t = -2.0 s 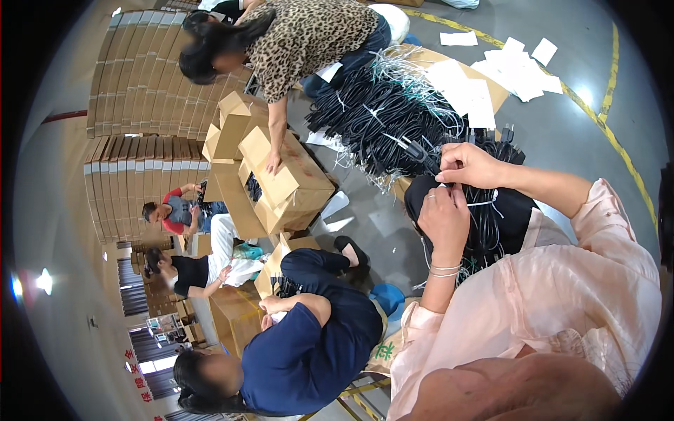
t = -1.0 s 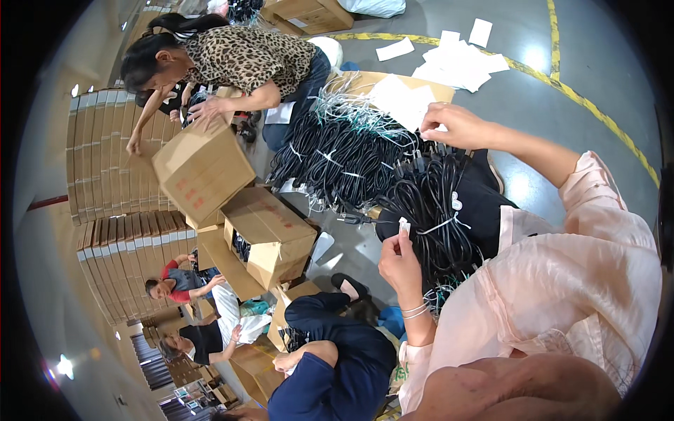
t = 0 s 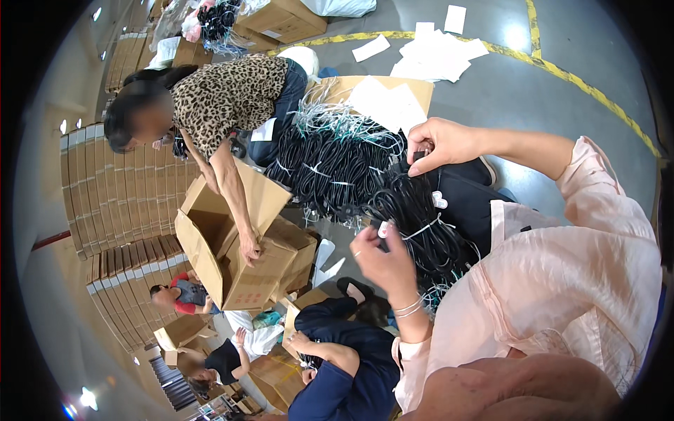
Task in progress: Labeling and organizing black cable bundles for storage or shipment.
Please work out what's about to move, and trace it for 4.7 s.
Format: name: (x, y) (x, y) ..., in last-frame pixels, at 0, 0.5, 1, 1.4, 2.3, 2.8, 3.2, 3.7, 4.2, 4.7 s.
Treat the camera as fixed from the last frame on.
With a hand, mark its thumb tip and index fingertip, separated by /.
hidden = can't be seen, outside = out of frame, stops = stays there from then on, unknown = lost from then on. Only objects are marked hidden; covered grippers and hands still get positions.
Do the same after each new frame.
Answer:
bundle of black power cords: (421, 229) (424, 209) (420, 215) (417, 215) (421, 221) (428, 227) stops
white label sheet: (408, 109) (408, 109) (408, 109) (415, 112) (419, 106) (422, 106) (424, 108) (426, 108) (429, 107) (432, 107)
left hand: (395, 224)/(375, 229) (411, 205)/(377, 196) (402, 193)/(394, 189) (396, 192)/(386, 186) (417, 193)/(398, 179) stops
right hand: (414, 177)/(416, 166) (437, 170)/(448, 168) (383, 135)/(388, 135) (419, 119)/(429, 103) (430, 109)/(431, 106) (431, 106)/(432, 103) (435, 108)/(435, 106) (434, 106)/(431, 102) (438, 106)/(434, 102) (440, 107)/(437, 104)

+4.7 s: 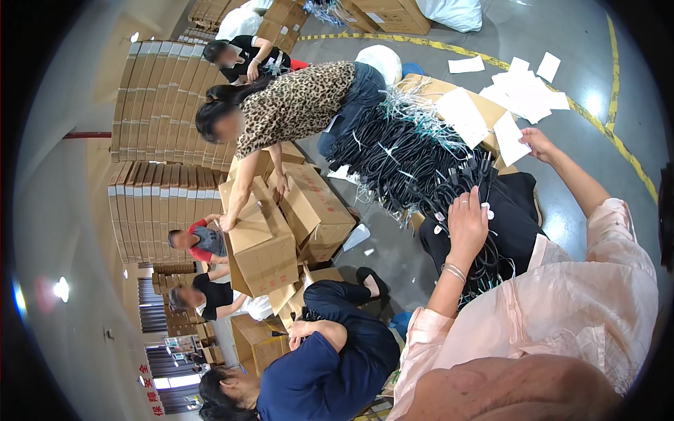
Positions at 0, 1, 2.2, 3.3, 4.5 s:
bundle of black power cords: (484, 240) (483, 239) (473, 229) stops
white label sheet: (511, 138) (490, 132) (455, 155) (479, 145) (483, 140)
white label strip: hidden hidden (472, 188) (444, 183) (471, 195)
left hand: (484, 208)/(474, 187) (485, 207)/(476, 190) (456, 187)/(460, 185) (431, 198)/(436, 194) (453, 208)/(457, 205)
right hand: (518, 140)/(516, 136) (502, 134)/(496, 127) (478, 190)/(469, 187) (495, 161)/(496, 160) (486, 175)/(479, 173)

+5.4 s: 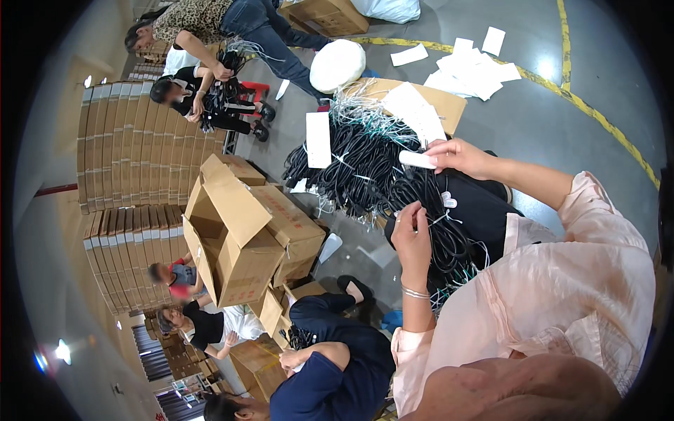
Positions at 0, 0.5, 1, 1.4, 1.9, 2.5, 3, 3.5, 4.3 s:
white label strip: (417, 160) (413, 183) (428, 190) (424, 189) (410, 196) (411, 193) (413, 200) (405, 204) (409, 206)
left hand: (420, 211)/(416, 204) (409, 219)/(408, 215) (402, 205)/(402, 206) (403, 192)/(404, 194) (407, 187)/(403, 192) (405, 183)/(402, 187) (406, 187)/(404, 192) (401, 199)/(402, 194) (408, 213)/(408, 208)
right hand: (431, 165)/(421, 163) (429, 185)/(413, 185) (436, 182)/(436, 182) (433, 182)/(433, 183) (421, 190)/(422, 191) (421, 190)/(422, 191) (426, 201)/(426, 200) (419, 205)/(422, 205) (415, 209)/(420, 207)

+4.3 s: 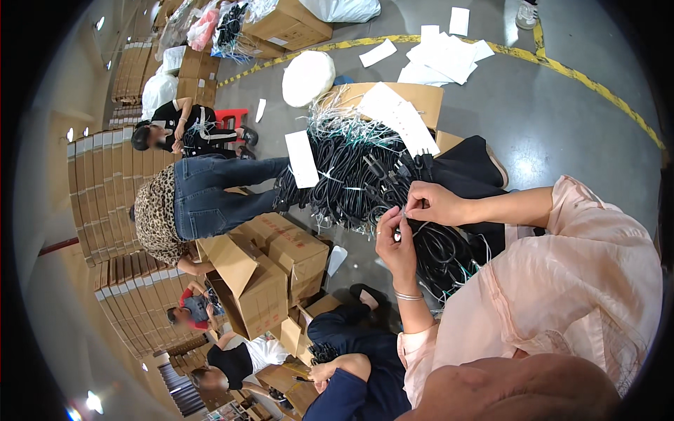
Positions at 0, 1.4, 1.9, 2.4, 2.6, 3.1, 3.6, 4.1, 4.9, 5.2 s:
bundle of black power cords: (430, 234) (438, 222) (429, 221) (425, 214) (423, 214) (437, 217) (441, 214) (441, 212) (440, 210) (445, 205)
white label strip: (402, 214) hidden (424, 215) (433, 220) (450, 215) hidden hidden hidden hidden hidden
left hand: (402, 221)/(402, 216) (419, 213)/(414, 218) (433, 238)/(416, 239) (435, 231)/(420, 237) (446, 232)/(432, 235) (429, 217)/(401, 211) (428, 227)/(391, 226) (412, 252)/(404, 241) (438, 236)/(436, 228) (451, 233)/(443, 225)
right hand: (409, 216)/(414, 213) (419, 206)/(418, 202) (436, 207)/(433, 205) (447, 208)/(439, 201) (452, 207)/(428, 178) (481, 231)/(455, 221) (474, 211)/(457, 209) (489, 190)/(480, 199) (478, 198)/(454, 197) (488, 216)/(459, 206)

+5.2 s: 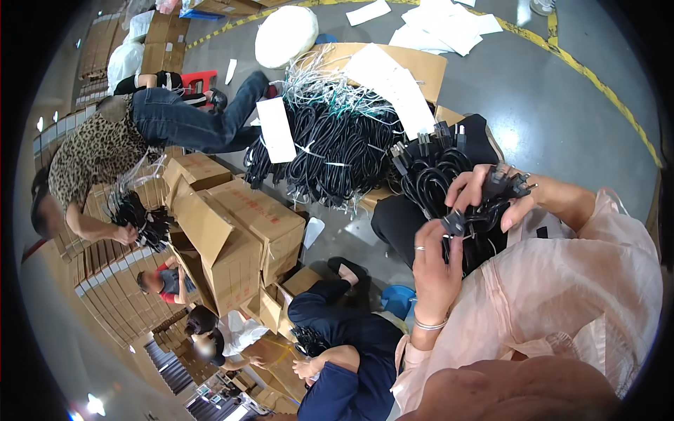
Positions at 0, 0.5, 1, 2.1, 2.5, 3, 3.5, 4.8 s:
bundle of black power cords: (455, 210) (450, 218) (452, 216) (442, 207) (398, 252) (386, 268) (384, 269) (393, 269)
left hand: (456, 239)/(448, 231) (409, 172)/(396, 167) (394, 228)/(387, 213) (422, 250)/(399, 232) (351, 267)/(352, 245) (344, 273)/(353, 243) (349, 274)/(357, 245) (347, 271)/(349, 249)
right hand: (509, 236)/(476, 219) (523, 230)/(490, 225) (531, 205)/(502, 201) (403, 306)/(365, 258) (457, 189)/(445, 175) (417, 215)/(416, 221) (374, 225)/(373, 225) (409, 255)/(396, 239)

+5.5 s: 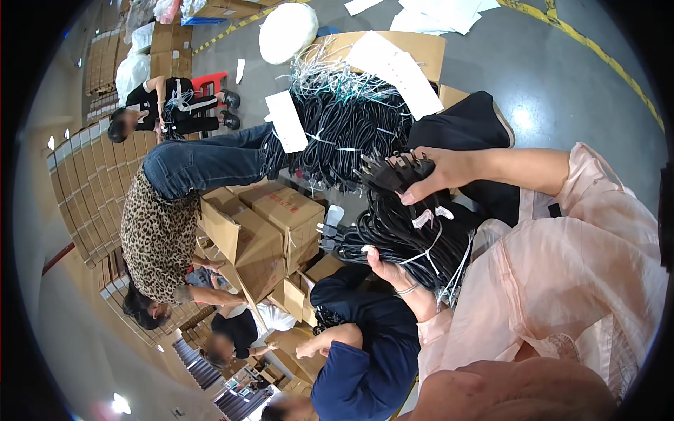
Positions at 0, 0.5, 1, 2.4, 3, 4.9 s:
bundle of black power cords: (411, 240) (411, 244) (392, 267) (425, 223) (431, 244) (438, 244)
left hand: (372, 250)/(373, 225) (372, 248)/(378, 223) (376, 271)/(381, 249) (406, 233)/(384, 223) (389, 225)/(391, 216) (424, 207)/(426, 206)
right hand: (411, 206)/(390, 190) (445, 243)/(444, 231) (421, 330)/(410, 328) (414, 146)/(405, 122) (398, 231)/(384, 208) (405, 243)/(406, 229)

